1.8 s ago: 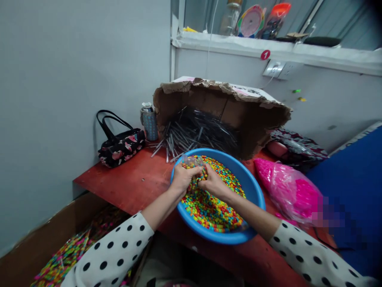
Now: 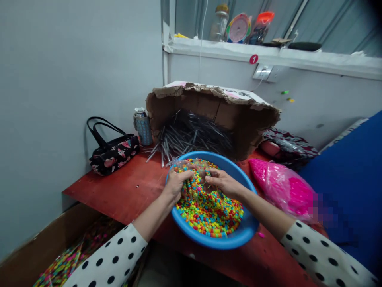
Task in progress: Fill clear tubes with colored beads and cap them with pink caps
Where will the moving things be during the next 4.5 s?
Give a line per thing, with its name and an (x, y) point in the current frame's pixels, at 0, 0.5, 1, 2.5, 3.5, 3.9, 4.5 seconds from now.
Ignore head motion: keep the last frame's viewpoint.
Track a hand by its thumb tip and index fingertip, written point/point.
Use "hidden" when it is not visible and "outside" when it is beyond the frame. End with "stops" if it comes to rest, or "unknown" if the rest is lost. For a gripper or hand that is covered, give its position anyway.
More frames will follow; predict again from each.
bunch of clear tubes with colored beads: (189, 182) (190, 182) (190, 181) (188, 177) (181, 178) (185, 179) (188, 181)
left hand: (196, 172)/(191, 164) (200, 175)/(193, 165) (198, 172)/(192, 162) (199, 174)/(190, 166) (187, 165)/(180, 157) (191, 167)/(185, 162) (191, 164)/(188, 164)
right hand: (205, 179)/(201, 176) (207, 180)/(202, 177) (211, 185)/(211, 176) (264, 151)/(259, 146) (203, 183)/(201, 180) (209, 180)/(207, 177) (198, 179)/(196, 177)

